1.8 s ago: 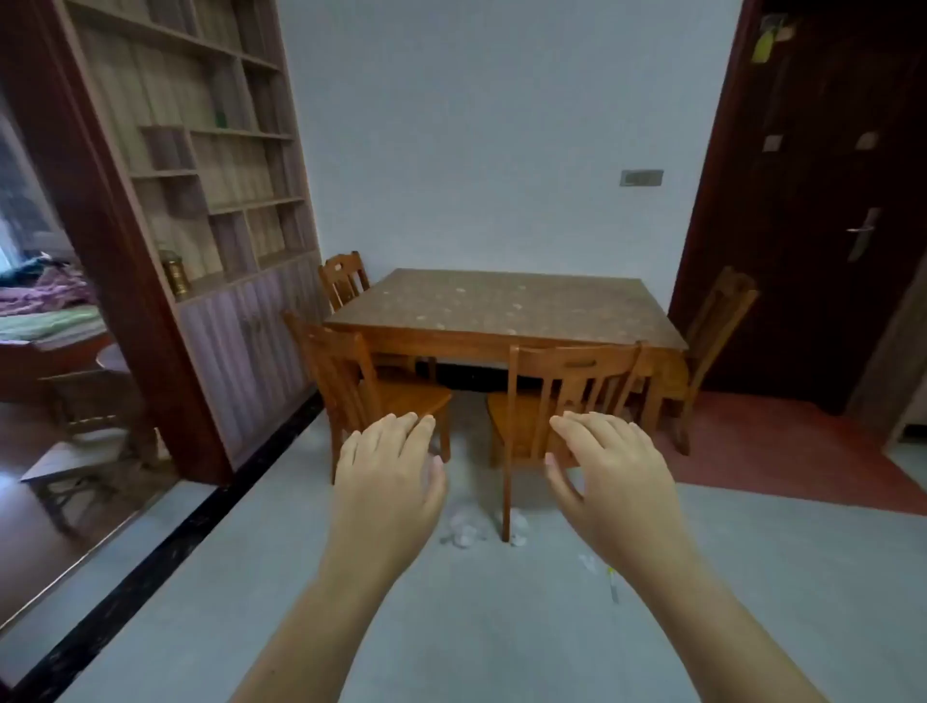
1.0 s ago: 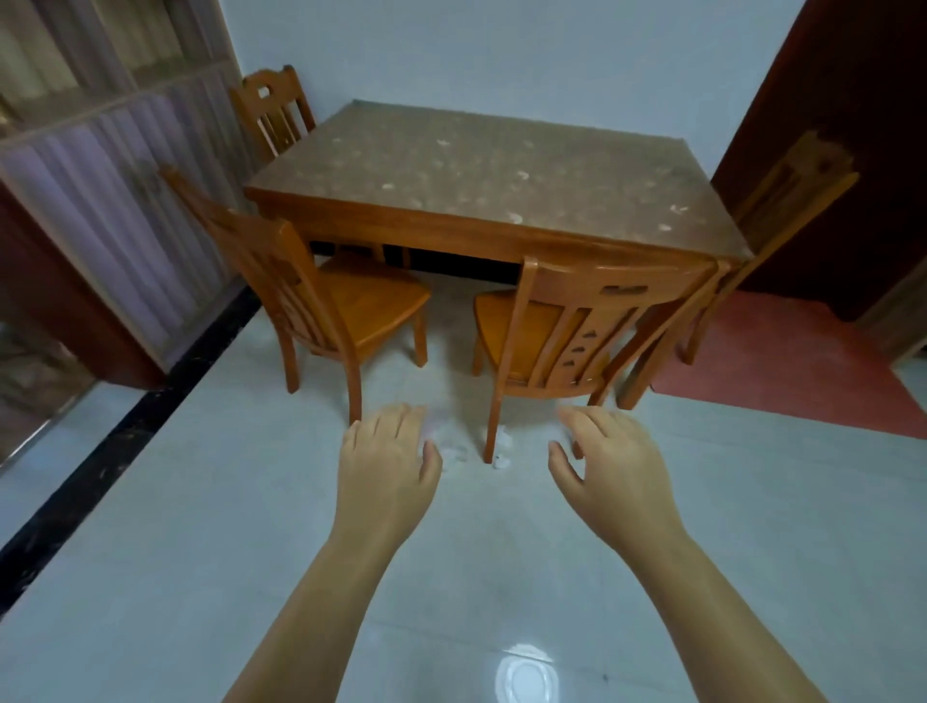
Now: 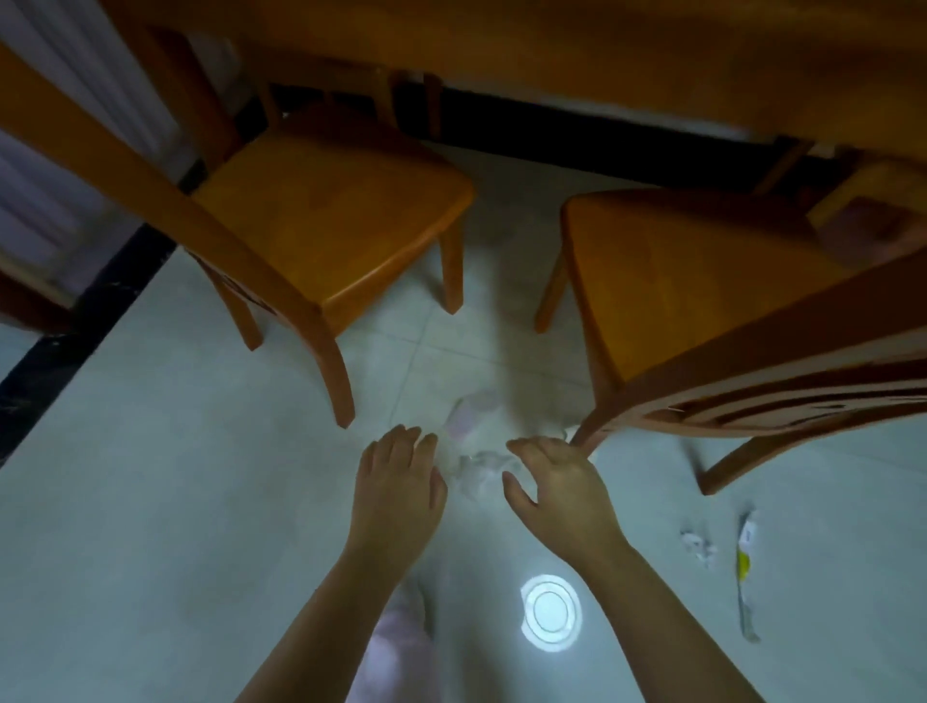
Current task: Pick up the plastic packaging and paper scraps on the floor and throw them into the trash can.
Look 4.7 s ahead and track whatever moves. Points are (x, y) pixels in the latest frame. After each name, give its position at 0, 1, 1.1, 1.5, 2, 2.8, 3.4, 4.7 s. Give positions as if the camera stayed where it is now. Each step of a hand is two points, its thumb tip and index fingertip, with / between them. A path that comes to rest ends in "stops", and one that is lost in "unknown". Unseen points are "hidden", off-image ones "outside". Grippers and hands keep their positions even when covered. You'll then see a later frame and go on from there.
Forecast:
translucent plastic packaging: (469, 413) (469, 413) (469, 413) (479, 409) (462, 418) (415, 421) (341, 406) hidden
crumpled clear plastic bag: (484, 474) (484, 474) (484, 474) (484, 474) (481, 480) (479, 443) (471, 380) hidden
left hand: (431, 471)/(426, 448) (475, 429)/(460, 403) (476, 426)/(462, 401) (478, 422)/(462, 398) (461, 433)/(447, 415) (421, 435)/(399, 413) (340, 418)/(287, 385) unknown
right hand: (504, 469)/(507, 455) (492, 472)/(491, 448) (493, 480)/(490, 461) (493, 488)/(492, 460) (506, 483)/(498, 473) (509, 444)/(501, 442) (514, 387)/(501, 387) unknown

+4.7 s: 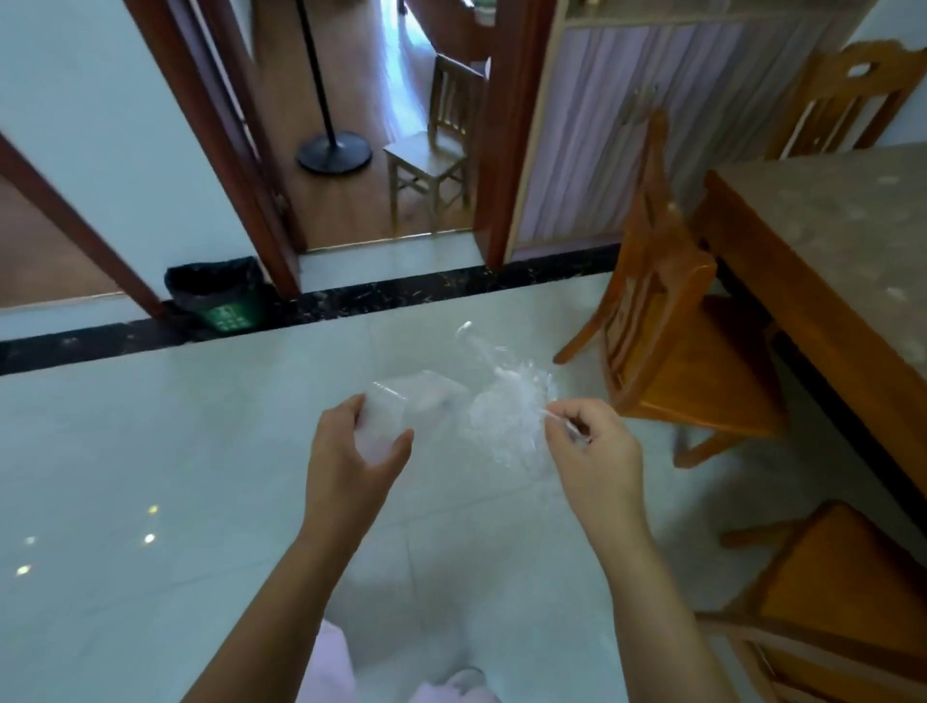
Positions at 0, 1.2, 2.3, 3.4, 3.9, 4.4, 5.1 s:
translucent plastic packaging: (406, 409) (12, 226) outside (102, 162) (169, 215) (169, 209) hidden
crumpled clear plastic bag: (510, 409) (99, 203) (105, 176) hidden hidden hidden hidden
left hand: (407, 430)/(364, 389) (11, 236)/outside outside (94, 171)/(88, 156) (158, 226)/(156, 212) (163, 216)/(162, 200) (19, 56)/(52, 61)
right hand: (549, 417)/(545, 411) (136, 202)/(123, 201) (123, 177)/(125, 180) (99, 122)/(127, 133) (146, 158)/(169, 165) (150, 160)/(171, 169) (47, 70)/(86, 82)

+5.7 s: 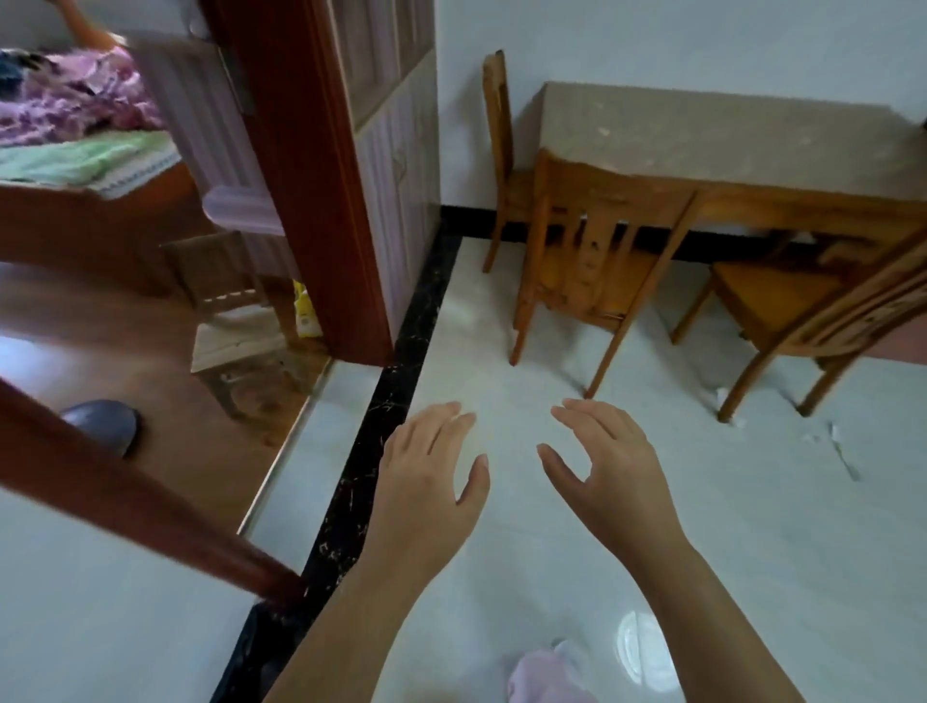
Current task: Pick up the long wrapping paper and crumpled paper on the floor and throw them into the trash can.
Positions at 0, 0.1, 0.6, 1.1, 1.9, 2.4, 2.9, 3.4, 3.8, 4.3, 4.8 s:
small crumpled paper scrap: (813, 436) (813, 436) (813, 436) (813, 436) (813, 436) (813, 436) (813, 436) (813, 436) (813, 436) (813, 436) (810, 455)
left hand: (480, 452)/(469, 419) (540, 415)/(525, 388) (773, 324)/(753, 312) (845, 300)/(852, 279) outside outside outside (868, 422)/(855, 420) (840, 437)/(829, 435) (828, 448)/(815, 445) (809, 459)/(814, 453)
right hand: (542, 447)/(555, 415) (595, 425)/(610, 396) (814, 339)/(816, 333) (913, 284)/(918, 291) outside outside outside (888, 444)/(886, 441) (858, 457)/(856, 453) (852, 461)/(854, 451) (855, 468)/(849, 460)

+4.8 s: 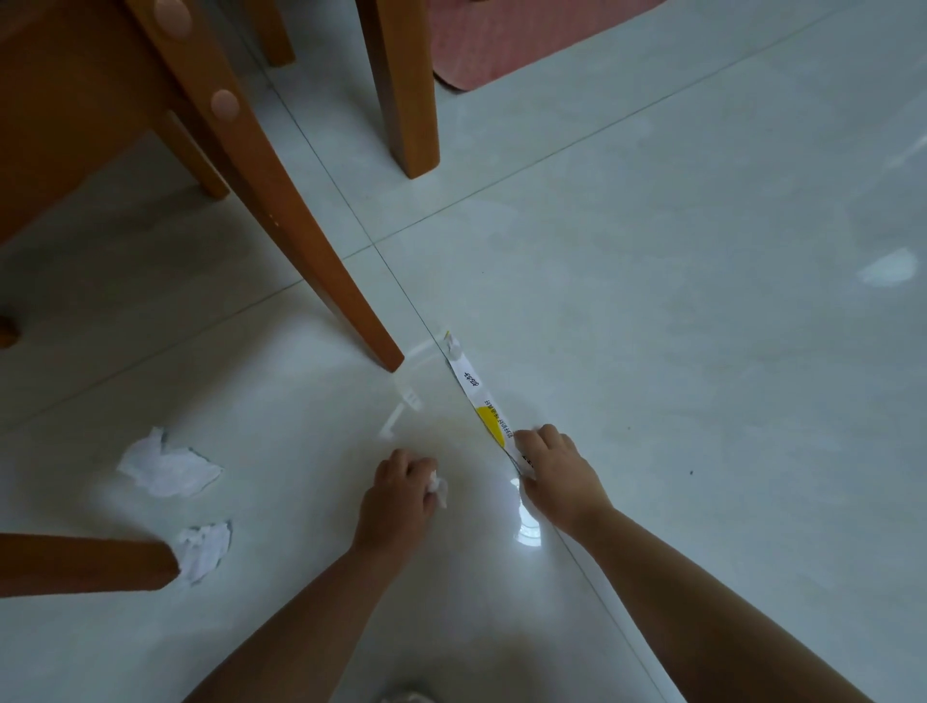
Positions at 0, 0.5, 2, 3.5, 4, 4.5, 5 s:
small crumpled paper scrap: (436, 487) (444, 515) hidden hidden hidden hidden hidden
left hand: (429, 515)/(434, 487) (435, 513)/(433, 507) unknown
right hand: (534, 471)/(518, 442) (558, 472)/(541, 462) unknown

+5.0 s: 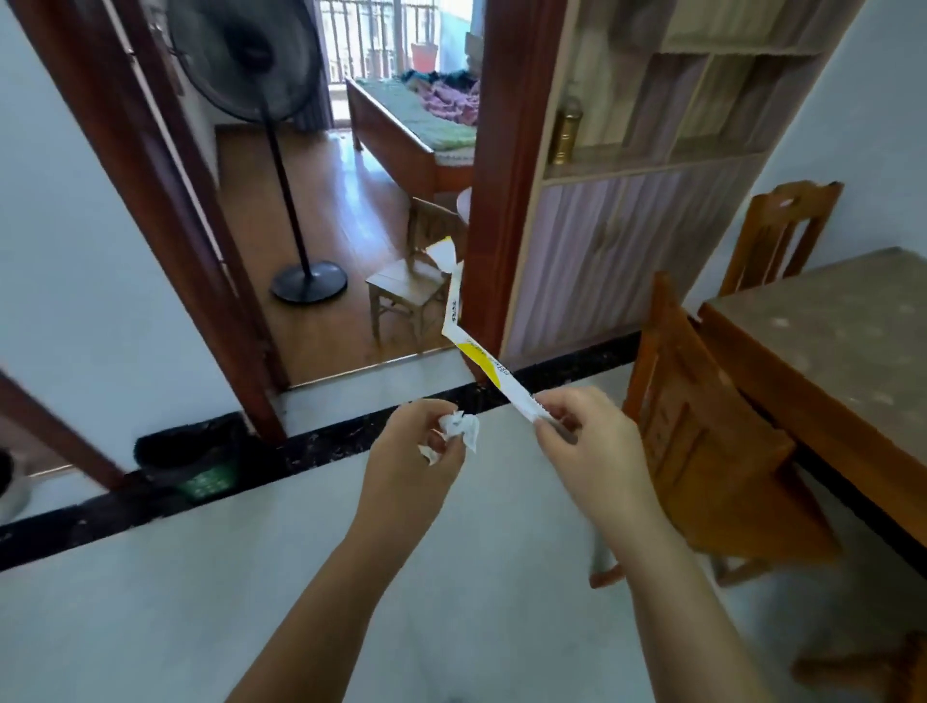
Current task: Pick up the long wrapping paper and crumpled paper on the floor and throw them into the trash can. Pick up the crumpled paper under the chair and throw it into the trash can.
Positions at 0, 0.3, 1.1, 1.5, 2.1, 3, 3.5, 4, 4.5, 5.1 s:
long white and yellow wrapper: (479, 358) (365, 348) (128, 358) (133, 370) (182, 429) (200, 445) (200, 445) (200, 445) (200, 445) hidden
small crumpled paper scrap: (456, 429) (345, 394) (30, 365) (35, 345) (106, 403) (162, 427) hidden hidden hidden hidden
left hand: (464, 432)/(462, 417) (352, 400)/(343, 385) (35, 367)/(30, 360) (41, 352)/(33, 339) (107, 406)/(107, 399) (156, 426)/(151, 422) (97, 365)/(106, 367) (51, 312)/(74, 314) (77, 290)/(111, 290) (263, 440)/(308, 441)
right hand: (539, 415)/(526, 396) (421, 377)/(406, 367) (136, 342)/(127, 339) (137, 346)/(131, 348) (178, 405)/(179, 406) (189, 418)/(197, 407) (129, 360)/(146, 360) (74, 300)/(98, 296) (114, 319)/(135, 307) (292, 516)/(315, 506)

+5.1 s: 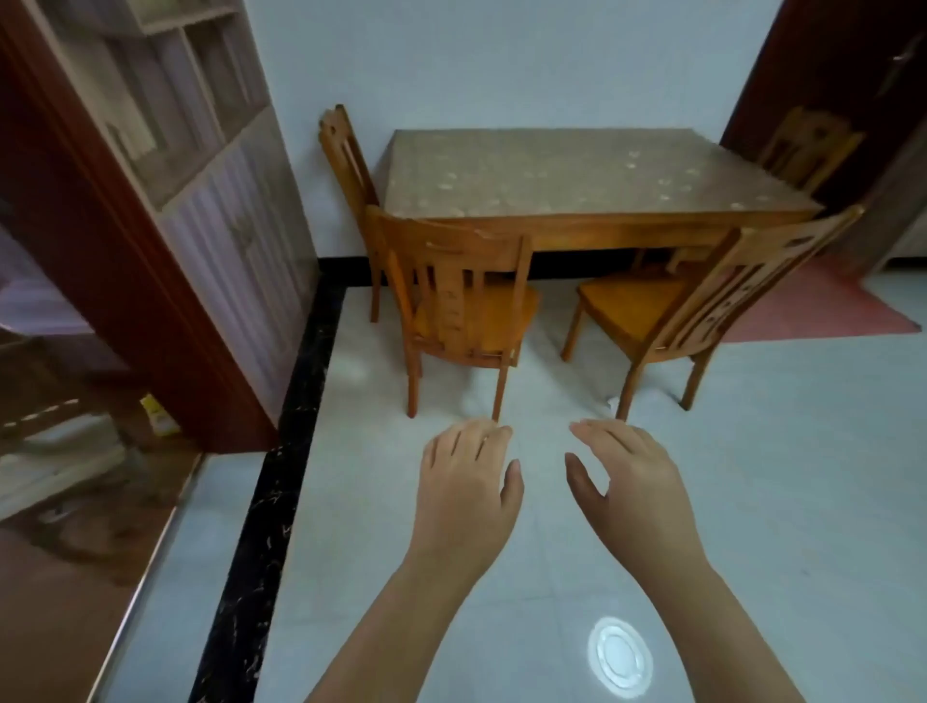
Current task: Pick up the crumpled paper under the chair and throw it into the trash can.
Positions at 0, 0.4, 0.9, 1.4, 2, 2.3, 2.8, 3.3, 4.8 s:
larger crumpled white tissue: (614, 403) (614, 403) (614, 403) (614, 403) (614, 403) (614, 403) (614, 403) (614, 403) (590, 399)
smaller crumpled white tissue: (631, 428) (631, 428) (631, 428) (631, 428) (631, 428) (631, 428) (631, 428) (631, 428) (601, 422)
left hand: (513, 458)/(506, 438) (635, 386)/(626, 381) (615, 282)/(607, 287) (645, 274)/(638, 271) (611, 334)/(611, 327) (602, 351)/(599, 353) (601, 390)/(600, 390) (609, 403)/(609, 403) (582, 401)/(582, 403)
right hand: (572, 461)/(577, 433) (698, 399)/(701, 383) (676, 283)/(679, 275) (691, 273)/(693, 269) (637, 331)/(640, 331) (631, 366)/(632, 367) (629, 418)/(633, 414) (628, 423)/(630, 421) (599, 420)/(599, 420)

